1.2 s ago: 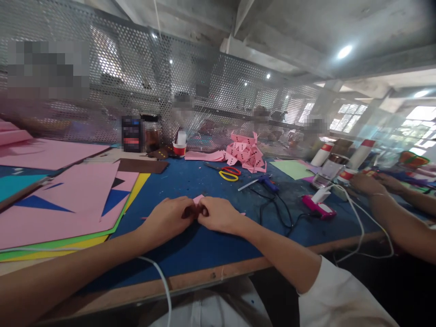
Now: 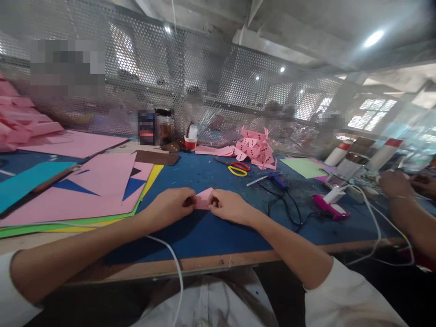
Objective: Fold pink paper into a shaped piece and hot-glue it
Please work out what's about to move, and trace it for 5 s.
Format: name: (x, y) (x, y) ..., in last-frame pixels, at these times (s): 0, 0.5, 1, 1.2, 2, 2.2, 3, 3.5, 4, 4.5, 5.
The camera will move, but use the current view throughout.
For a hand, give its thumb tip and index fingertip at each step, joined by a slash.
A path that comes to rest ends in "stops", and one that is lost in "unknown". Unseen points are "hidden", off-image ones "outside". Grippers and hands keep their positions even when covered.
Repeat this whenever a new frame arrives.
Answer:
pink paper triangle with folded edge: (204, 200) (201, 201) (200, 200) (201, 199) (204, 200) (206, 199) (211, 201) (211, 200) (207, 201) (204, 174) (210, 169)
left hand: (188, 205)/(192, 206) (182, 204)/(182, 205) (173, 200)/(172, 204) (189, 207)/(193, 210) (188, 206)/(191, 210) (188, 207)/(191, 210) (189, 206)/(192, 210) (189, 206)/(193, 210) (188, 197)/(189, 199) (208, 188)/(209, 191) (207, 174)/(204, 183)
right hand: (213, 207)/(210, 206) (213, 208)/(210, 207) (213, 207)/(210, 207) (211, 207)/(210, 206) (219, 207)/(213, 206) (222, 208)/(217, 207) (245, 209)/(241, 208) (251, 202)/(248, 203) (226, 209)/(226, 208) (215, 194)/(216, 196) (220, 175)/(224, 174)

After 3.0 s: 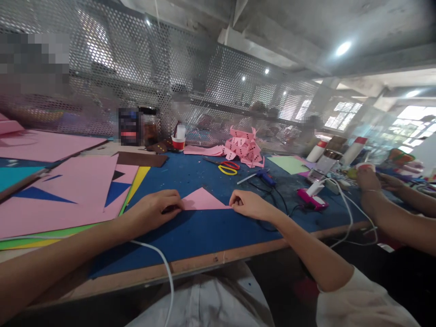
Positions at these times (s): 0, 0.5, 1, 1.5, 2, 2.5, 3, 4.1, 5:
pink paper triangle with folded edge: (202, 201) (202, 200) (198, 201) (195, 174) (200, 169) (202, 175) (196, 188) (202, 194) (211, 210)
blue hot glue gun: (266, 177) (266, 177) (266, 177) (266, 177) (266, 177) (266, 177) hidden (256, 153) (223, 175)
left hand: (180, 208)/(183, 211) (180, 208)/(184, 211) (179, 199)/(180, 200) (199, 188)/(200, 191) (198, 174)/(195, 183) (197, 177)/(190, 186) (192, 184)/(185, 195) (199, 187)/(191, 187) (203, 202)/(204, 204)
right hand: (236, 206)/(232, 206) (242, 200)/(239, 200) (218, 208)/(218, 207) (207, 194)/(207, 195) (211, 174)/(215, 174) (221, 171)/(221, 179) (257, 171)/(257, 169) (253, 161)/(253, 162) (220, 184)/(215, 188)

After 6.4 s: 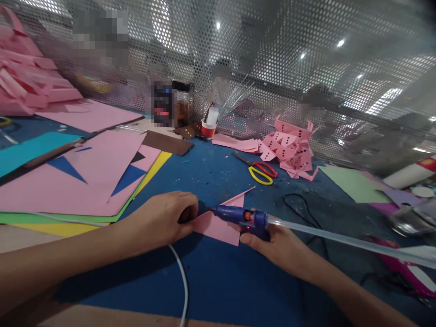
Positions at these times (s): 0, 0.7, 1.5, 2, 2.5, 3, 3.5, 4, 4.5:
blue hot glue gun: (247, 219) (240, 225) (237, 228) (237, 229) (238, 229) (240, 227) (244, 224) (249, 220) (253, 216)
left hand: (195, 220)/(189, 220) (202, 220)/(188, 220) (191, 224)/(188, 223) (191, 224)/(188, 223) (195, 223)/(188, 223) (188, 225)/(187, 223) stops
right hand: (242, 236)/(240, 229) (238, 240)/(244, 240) (235, 243)/(249, 245) (234, 245)/(247, 246) (236, 244)/(248, 245) (240, 241)/(252, 243) (243, 237)/(256, 240) (248, 233)/(258, 235) (253, 228)/(265, 234)

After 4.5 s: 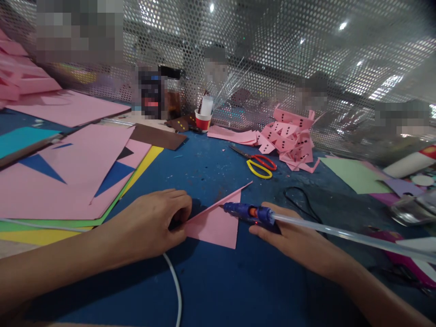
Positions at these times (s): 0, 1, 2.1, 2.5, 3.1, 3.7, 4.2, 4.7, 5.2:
pink paper triangle with folded edge: (218, 224) (218, 224) (221, 231) (225, 239) (223, 247) (220, 246) (221, 242) stops
blue hot glue gun: (252, 213) (259, 207) (323, 188) (324, 193) (326, 202) stops
left hand: (179, 224)/(180, 224) (179, 223)/(180, 224) (183, 215)/(180, 222) (185, 220)/(187, 223) (192, 223)/(195, 224) (196, 223)/(198, 228) (194, 219)/(201, 220) (197, 218)/(206, 223) (196, 221)/(206, 225)
right hand: (252, 227)/(265, 231) (259, 220)/(263, 221) (323, 195)/(330, 191) (299, 191)/(292, 184) (234, 224)/(234, 227) (232, 219)/(230, 227) (232, 216)/(231, 220) (231, 216)/(231, 216) (230, 215)/(224, 217)

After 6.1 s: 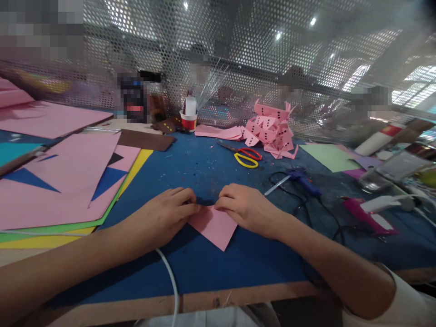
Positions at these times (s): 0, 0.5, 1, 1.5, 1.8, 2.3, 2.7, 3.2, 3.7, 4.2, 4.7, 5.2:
pink paper triangle with folded edge: (217, 224) (218, 222) (219, 222) (217, 225) (218, 225) (219, 222) (219, 221) (214, 218) stops
left hand: (191, 210)/(203, 214) (192, 210)/(204, 214) (192, 209)/(204, 214) (191, 210)/(209, 211) (190, 210)/(209, 212) (191, 210)/(211, 210) (191, 209)/(210, 210) (192, 203)/(204, 205) (211, 199)/(202, 200) (211, 200)/(201, 201) (203, 203)/(202, 202) (188, 203)/(191, 203)
right hand: (223, 208)/(216, 210) (233, 202)/(230, 208) (239, 200)/(233, 204) (220, 203)/(223, 204) (226, 203)/(225, 204) (242, 201)/(235, 203) stops

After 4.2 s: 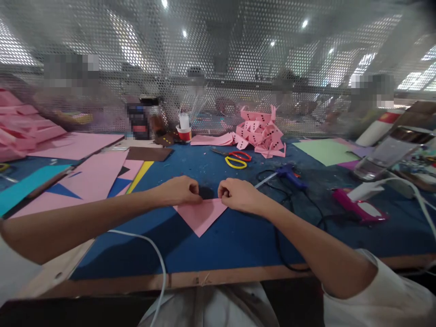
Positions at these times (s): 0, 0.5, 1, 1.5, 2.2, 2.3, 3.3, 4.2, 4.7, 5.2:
left hand: (200, 200)/(192, 201) (192, 202)/(194, 202) (179, 203)/(184, 203) (182, 200)/(186, 202) (189, 199)/(200, 204) (189, 199)/(200, 204) (190, 199)/(197, 205) (187, 199)/(195, 205) (189, 214)/(194, 207) (192, 219)/(195, 207)
right hand: (226, 197)/(222, 198) (227, 198)/(223, 199) (227, 198)/(222, 200) (228, 198)/(223, 200) (208, 201)/(208, 200) (209, 201)/(208, 200) (234, 196)/(225, 199) (200, 240)/(208, 217) (200, 226)/(207, 212) (201, 218)/(208, 220)

